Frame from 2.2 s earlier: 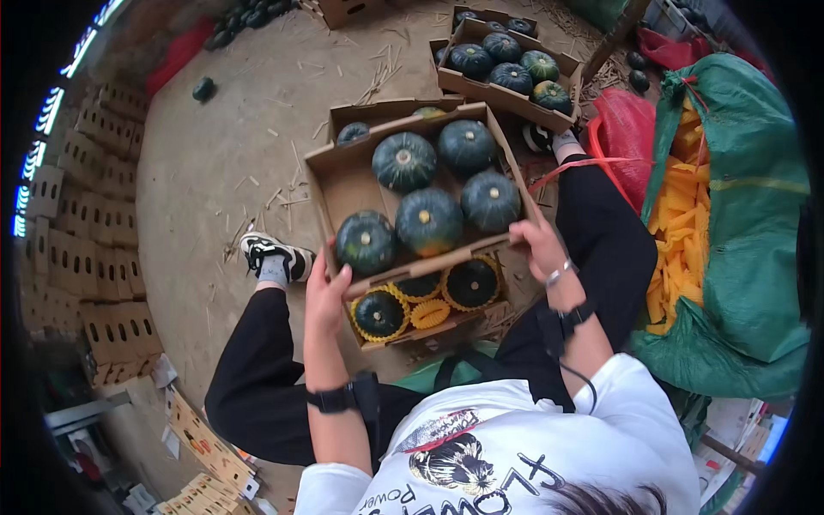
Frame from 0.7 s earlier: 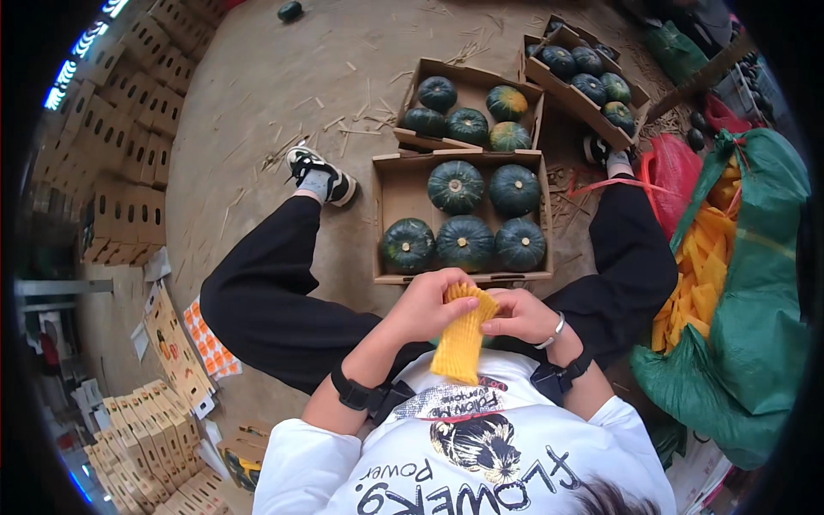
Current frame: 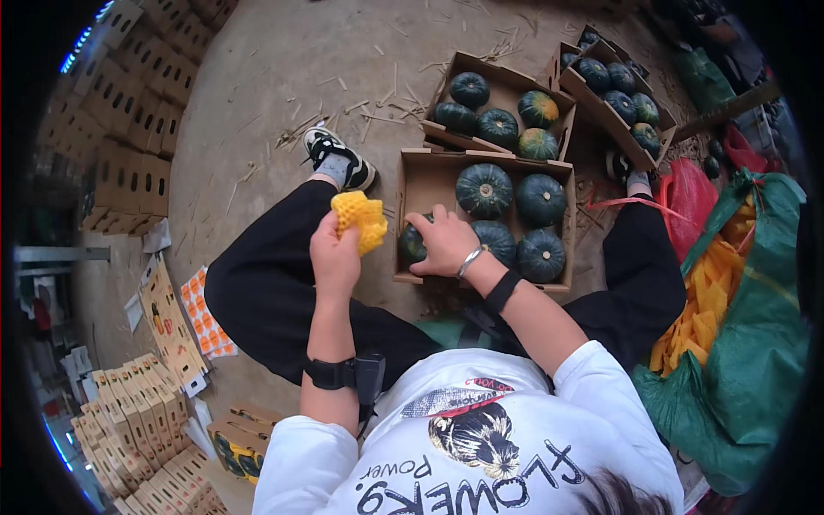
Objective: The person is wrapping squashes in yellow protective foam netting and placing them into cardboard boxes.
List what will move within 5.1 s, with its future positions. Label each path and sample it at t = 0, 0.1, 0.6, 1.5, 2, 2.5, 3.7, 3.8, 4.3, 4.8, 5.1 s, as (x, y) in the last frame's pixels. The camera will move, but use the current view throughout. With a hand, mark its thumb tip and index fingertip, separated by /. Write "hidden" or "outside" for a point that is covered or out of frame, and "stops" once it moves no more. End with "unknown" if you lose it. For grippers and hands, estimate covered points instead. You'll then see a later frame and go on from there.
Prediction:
dark green squash: (418, 239) (422, 232) (442, 272) (473, 304) (465, 279) (456, 243) (428, 243) stops
yellow foam net: (359, 220) (352, 221) (427, 253) (480, 263) (479, 282) (475, 245) (440, 245) stops
yellow foam net: hidden hidden hidden hidden hidden hidden (710, 266) (700, 260) (489, 313) (427, 223) (391, 212)
left hand: (357, 220)/(357, 206) (367, 228)/(360, 205) (438, 275)/(427, 227) (440, 313)/(468, 262) (458, 291)/(434, 237) (438, 263)/(440, 216) (465, 269)/(466, 247) (492, 284)/(497, 255) (494, 308)/(491, 290) (424, 237)/(434, 219) (396, 223)/(401, 199)
right hand: (417, 266)/(415, 217) (417, 260)/(422, 204) (471, 248)/(460, 229) (475, 247)/(451, 255) (498, 241)/(467, 234) (461, 266)/(465, 237) (711, 269)/(716, 263) (705, 263)/(709, 257) (514, 288)/(507, 269) (457, 219)/(462, 196) (481, 194)/(476, 164)

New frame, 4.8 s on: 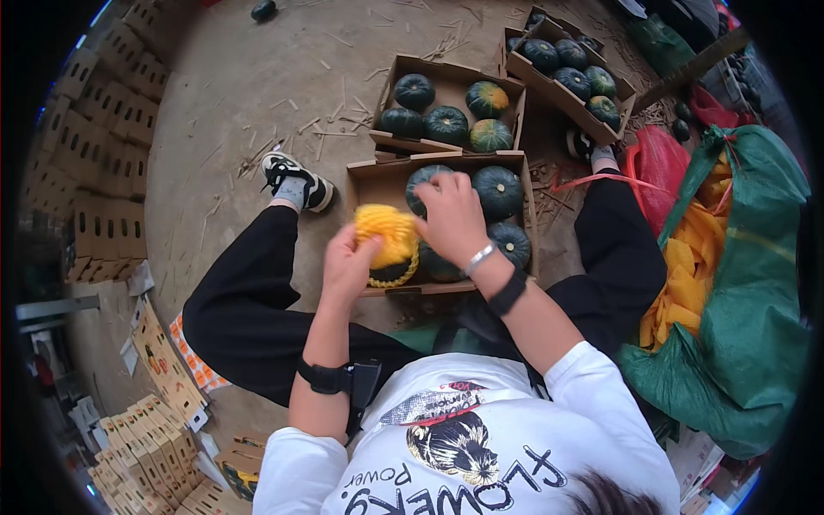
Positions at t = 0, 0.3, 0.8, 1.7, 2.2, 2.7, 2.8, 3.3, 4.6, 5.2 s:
dark green squash: (433, 191) (434, 190) (425, 262) (377, 185) (394, 188) (384, 194) stops
yellow foam net: (393, 269) (393, 269) (393, 269) (377, 260) (379, 264) (381, 257) stops
yellow foam net: (386, 233) (350, 226) (386, 226) (386, 189) (405, 189) (387, 195) stops
yellow foam net: hidden hidden hidden hidden hidden hidden (690, 261) (463, 321) (457, 246) (392, 239)
left hand: (384, 247)/(393, 228) (356, 237)/(358, 213) (393, 272)/(413, 226) (396, 199)/(381, 155) (410, 212)/(410, 172) (384, 220)/(381, 187) (391, 223)/(382, 193) (467, 304)/(468, 255) (447, 248)/(439, 241) (431, 279)/(400, 233)
right hand: (418, 224)/(420, 201) (437, 197)/(429, 167) (429, 216)/(409, 228) (378, 246)/(389, 229) (394, 269)/(387, 246) (683, 273)/(696, 262) (692, 265)/(706, 251) (478, 282)/(472, 253) (480, 243)/(476, 213) (464, 230)/(439, 215)

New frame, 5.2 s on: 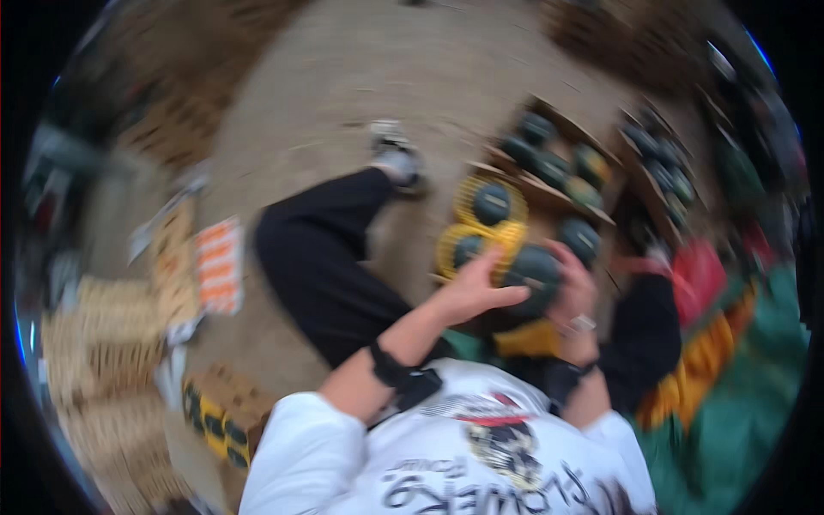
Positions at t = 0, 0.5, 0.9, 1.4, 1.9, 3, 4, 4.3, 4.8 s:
green squash with orange patch: (529, 279) (540, 299) (539, 313) (543, 294) (546, 250) stops
dark green squash: (585, 295) (585, 295) (585, 295) (585, 295) (585, 295) (585, 295) (583, 293) (582, 292) (573, 323)
yellow foam net: (506, 245) (531, 261) (541, 266) (548, 293) (551, 250) stops
yellow foam net: (527, 340) (527, 340) (527, 340) (527, 340) (527, 340) (544, 361) (570, 288) (580, 255) (603, 287)
left hand: (525, 292)/(511, 244) (543, 321)/(532, 260) (534, 314)/(541, 269) (544, 305)/(525, 254) (546, 285)/(564, 239) (544, 347)/(561, 319) (583, 289)/(582, 281) (577, 265)/(577, 254) (571, 332)/(575, 282)
right hand: (568, 265)/(551, 244) (571, 277)/(569, 277) (549, 276)/(536, 274) (578, 277)/(559, 263) (567, 315)/(560, 311) (557, 342)/(564, 334) (578, 299)/(587, 287) (576, 307)/(598, 268) (595, 297)/(589, 287)

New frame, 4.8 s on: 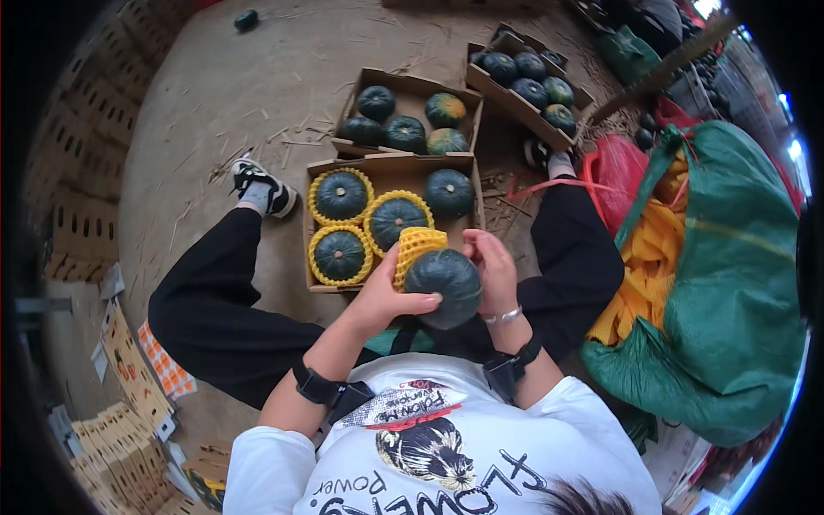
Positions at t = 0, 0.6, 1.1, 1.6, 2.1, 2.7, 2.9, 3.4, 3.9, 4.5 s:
dark green squash: (442, 287) (426, 272) (457, 267) (461, 245) stops
yellow foam net: (418, 250) (430, 267) (473, 268) (474, 244) (475, 240) (465, 236) stops
yellow foam net: hidden hidden hidden hidden hidden (607, 322) (604, 312) (425, 326) (427, 262) (375, 208)
left hand: (436, 301)/(428, 243) (425, 278)/(404, 242) (469, 297)/(475, 230) (471, 270)/(470, 227) (418, 251)/(430, 226) (403, 240)/(408, 222) (423, 284)/(431, 248) (431, 301)/(432, 277) (406, 260)/(402, 246) (385, 224)/(368, 219)
right hand: (465, 245)/(454, 237) (460, 250)/(443, 236) (486, 256)/(483, 246) (487, 268)/(487, 266) (431, 264)/(451, 227) (605, 320)/(619, 312) (604, 312)/(625, 283) (436, 304)/(431, 289) (449, 258)/(449, 248) (433, 210)/(430, 168)

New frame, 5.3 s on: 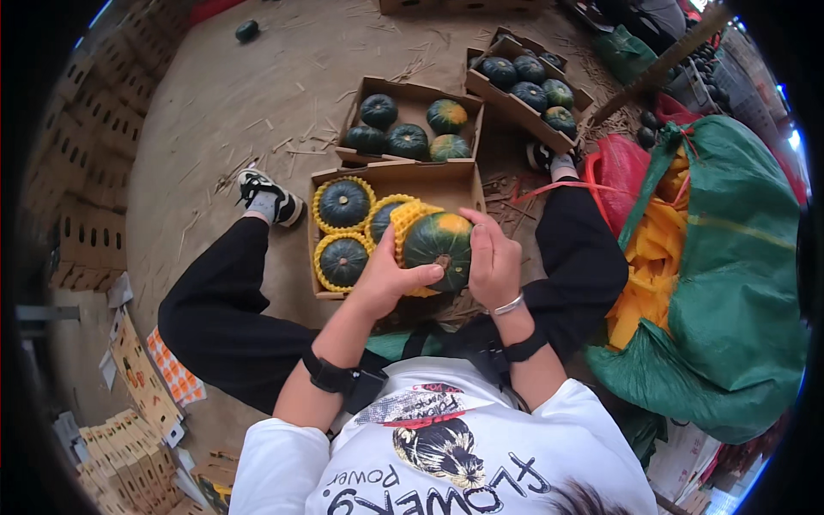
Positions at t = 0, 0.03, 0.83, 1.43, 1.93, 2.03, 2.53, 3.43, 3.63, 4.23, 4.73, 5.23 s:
green squash with orange patch: (438, 251) (437, 254) (427, 267) (445, 244) (456, 191) (454, 188) (445, 192) stops
yellow foam net: hidden hidden hidden hidden (439, 258) (444, 252) (453, 247) stops
yellow foam net: (412, 220) (408, 223) (427, 232) (457, 245) (465, 192) (462, 191) (445, 193) stops
yellow foam net: hidden hidden hidden hidden hidden hidden (642, 279) (410, 282) (384, 286) (392, 272) (397, 277) (397, 277)
yellow foam net: hidden hidden hidden hidden hidden hidden hidden hidden hidden hidden (560, 283) (435, 320)
left hand: (432, 266)/(418, 220) (433, 269)/(417, 222) (423, 279)/(412, 230) (449, 270)/(448, 207) (461, 212)/(460, 169) (460, 214)/(454, 169) (408, 255)/(403, 224) (390, 287)/(383, 273) (390, 284)/(385, 263) (387, 284)/(382, 271) (442, 307)/(438, 252) (427, 330)/(433, 309)
right hand: (477, 223)/(468, 214) (477, 224)/(469, 215) (468, 227)/(462, 229) (467, 222)/(444, 223) (447, 246)/(453, 237) (453, 247)/(452, 232) (650, 291)/(655, 278) (429, 288)/(437, 280) (404, 294)/(406, 267) (568, 245)/(568, 232) (576, 275)/(584, 249) (442, 292)/(436, 290)

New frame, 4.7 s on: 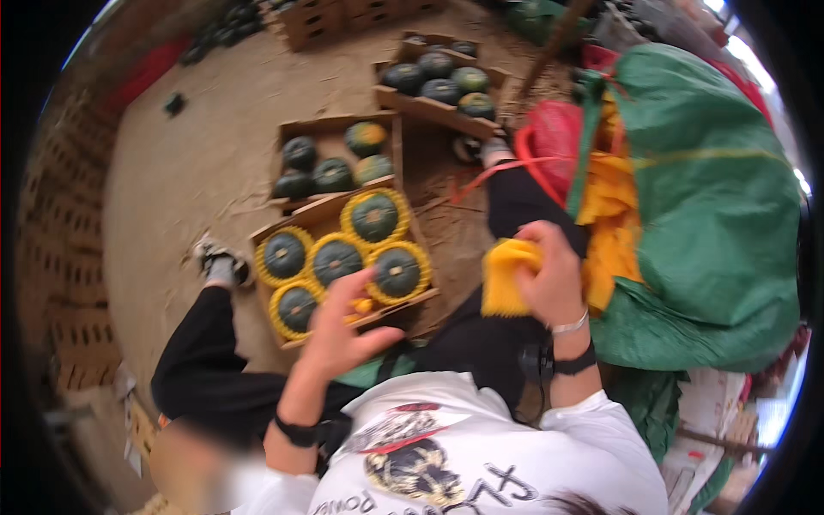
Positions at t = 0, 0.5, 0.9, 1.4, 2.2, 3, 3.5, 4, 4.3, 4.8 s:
open cardboard box: (440, 90) (440, 90) (440, 90) (440, 90) (450, 98) (352, 239) (352, 261) (339, 263) stops
dark green squash: (435, 64) (435, 64) (435, 64) (435, 64) (442, 75) (292, 210) (305, 238) (294, 244) (294, 244) (284, 245)
yellow foam net: (510, 276) (395, 343) (369, 285) (327, 210) (338, 230) hidden hidden hidden hidden hidden
yellow foam net: hidden hidden hidden hidden hidden hidden hidden hidden (605, 179) (597, 194)
left hand: (394, 330)/(377, 278) (389, 354)/(392, 332) (350, 291)/(335, 269) (314, 227)/(305, 207) (338, 238)/(339, 229) (266, 281)/(245, 260) (262, 287)/(264, 278) (263, 290)/(244, 275) (303, 277)/(292, 250) (309, 257)/(293, 225)
right hand: (525, 262)/(525, 234) (394, 315)/(389, 313) (388, 284)/(391, 273) (339, 215)/(340, 207) (475, 117)/(468, 134) (416, 286)/(413, 286) (578, 208)/(575, 200) (615, 200)/(616, 180) (611, 199)/(613, 188) (612, 196)/(613, 177)

